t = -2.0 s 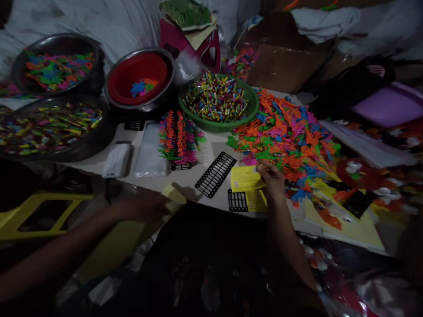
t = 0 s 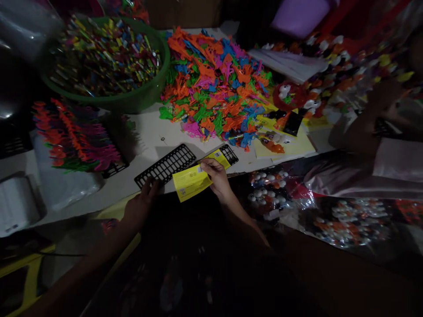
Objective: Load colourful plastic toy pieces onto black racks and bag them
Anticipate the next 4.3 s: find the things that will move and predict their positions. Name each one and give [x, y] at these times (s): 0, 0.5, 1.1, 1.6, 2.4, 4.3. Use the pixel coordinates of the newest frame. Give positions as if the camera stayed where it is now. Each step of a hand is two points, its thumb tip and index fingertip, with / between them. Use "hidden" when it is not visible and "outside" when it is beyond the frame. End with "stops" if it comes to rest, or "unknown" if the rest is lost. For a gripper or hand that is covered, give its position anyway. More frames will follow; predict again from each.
pale yellow backing sheet: [119, 216] [119, 216] [119, 216] [119, 216] [119, 216] [287, 149]
yellow label sticker: [192, 181] [215, 156] [173, 170] [174, 170] [174, 171] hidden
left hand: [158, 198]/[159, 183] [140, 185]/[143, 183] [159, 193]/[155, 175] [160, 193]/[159, 170] [160, 192]/[159, 172] [228, 190]/[245, 200]
right hand: [202, 165]/[203, 163] [224, 142]/[227, 140] [170, 155]/[172, 153] [171, 155]/[174, 153] [174, 155]/[176, 147] [288, 168]/[275, 153]

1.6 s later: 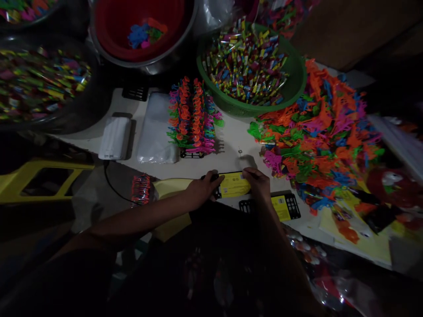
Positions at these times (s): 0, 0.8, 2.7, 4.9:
pale yellow backing sheet: [172, 203] [172, 203] outside [396, 245]
left hand: [212, 196]/[222, 176] [212, 196]/[220, 177] outside [356, 240]/[350, 236]
right hand: [243, 172]/[244, 170] [244, 172]/[248, 165] [405, 294]/[379, 257] unknown

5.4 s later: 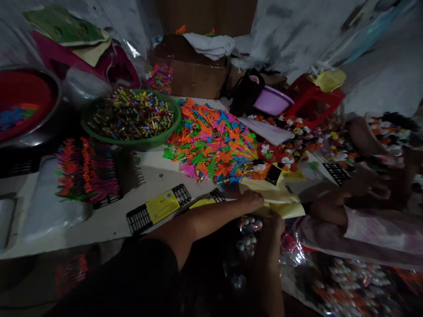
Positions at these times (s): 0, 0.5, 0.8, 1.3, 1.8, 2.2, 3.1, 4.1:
pale yellow backing sheet: [274, 199] [266, 199] stops
yellow label sticker: [163, 205] [163, 205] [169, 201] [152, 205] hidden hidden hidden hidden
black slotted rack: [159, 209] [159, 209] [160, 205] [150, 207] [156, 207] [168, 213] [172, 206] [172, 206]
black slotted rack: [204, 202] [204, 202] [199, 210] [194, 213] [194, 193] [160, 181] [144, 165] [144, 165]
pink plastic toy piece: hidden hidden hidden hidden hidden hidden [205, 152] [211, 188]
left hand: [256, 199]/[255, 199] [247, 219]/[250, 209] [169, 223]/[170, 204] [137, 227]/[143, 212] [145, 218]/[142, 209] [174, 224]/[172, 207] [171, 186]/[172, 182] [184, 160]/[182, 159]
right hand: [263, 214]/[264, 210] [278, 214]/[279, 206] [215, 216]/[216, 205] [197, 233]/[189, 220] [199, 184]/[200, 181] [166, 158]/[167, 155] [198, 156]/[203, 151] [204, 195]/[207, 194]

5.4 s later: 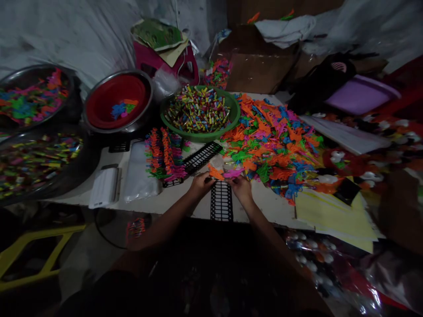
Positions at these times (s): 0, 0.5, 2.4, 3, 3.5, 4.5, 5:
orange plastic toy piece: hidden hidden [249, 165] [237, 184] [209, 183] [217, 179] [215, 177]
green plastic toy piece: hidden hidden hidden hidden [252, 180] [237, 183] [239, 181]
left hand: [214, 180]/[214, 179] [215, 180]/[215, 178] [213, 185]/[211, 181] [235, 196]/[236, 194] [211, 190]/[208, 188] [214, 183]/[212, 180] [214, 183]/[211, 181]
right hand: [227, 178]/[229, 179] [227, 179]/[227, 181] [245, 173]/[246, 171] [238, 197]/[237, 192] [251, 188]/[252, 189] [232, 187]/[230, 186] [232, 184]/[230, 183]

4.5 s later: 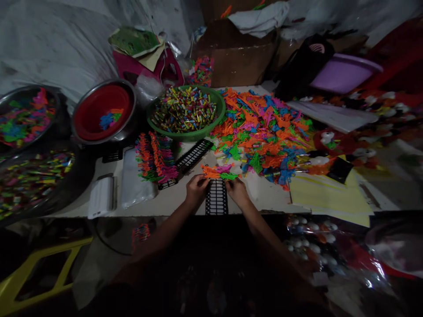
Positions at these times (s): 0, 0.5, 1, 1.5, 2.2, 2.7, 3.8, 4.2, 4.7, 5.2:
green plastic toy piece: hidden hidden hidden hidden hidden [221, 187] [206, 180] [207, 178] [210, 177] [210, 174]
pink plastic toy piece: hidden hidden hidden hidden hidden hidden [252, 179] [237, 182] [233, 179] [226, 175]
left hand: [207, 180]/[206, 177] [207, 179]/[205, 178] [208, 180]/[205, 180] [209, 180]/[206, 181] [220, 195]/[221, 193] [223, 198]/[225, 195] [208, 184]/[206, 183] [208, 182]/[206, 182] [209, 180]/[206, 181] [210, 179]/[207, 180]
right hand: [227, 181]/[225, 181] [226, 178]/[225, 178] [226, 181]/[225, 180] [225, 181]/[225, 180] [253, 170]/[252, 174] [247, 172]/[245, 172] [249, 185]/[248, 187] [230, 187]/[228, 187] [227, 183]/[227, 184] [226, 180]/[226, 178]

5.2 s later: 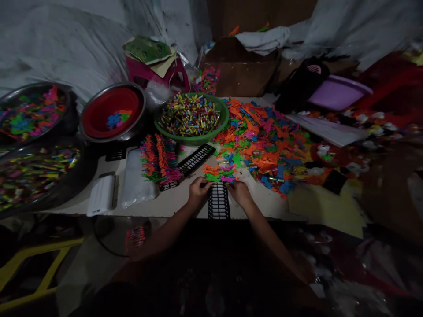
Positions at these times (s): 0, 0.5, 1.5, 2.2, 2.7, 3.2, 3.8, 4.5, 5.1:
orange plastic toy piece: hidden hidden hidden hidden hidden [207, 171] [192, 185] [210, 183] [209, 182]
blue plastic toy piece: hidden hidden hidden hidden hidden hidden [248, 190] [234, 186] [231, 183]
left hand: [211, 183]/[208, 184] [212, 182]/[208, 185] [208, 186]/[206, 183] [225, 207]/[227, 209] [232, 189]/[237, 176] [212, 191]/[213, 187] [205, 197]/[204, 194] [209, 188]/[209, 188] [209, 188]/[209, 187]
right hand: [227, 184]/[226, 183] [226, 181]/[227, 187] [242, 181]/[238, 180] [259, 166]/[260, 165] [259, 176]/[264, 178] [252, 190]/[249, 183] [241, 201]/[248, 204] [227, 190]/[226, 191] [226, 188]/[226, 188]

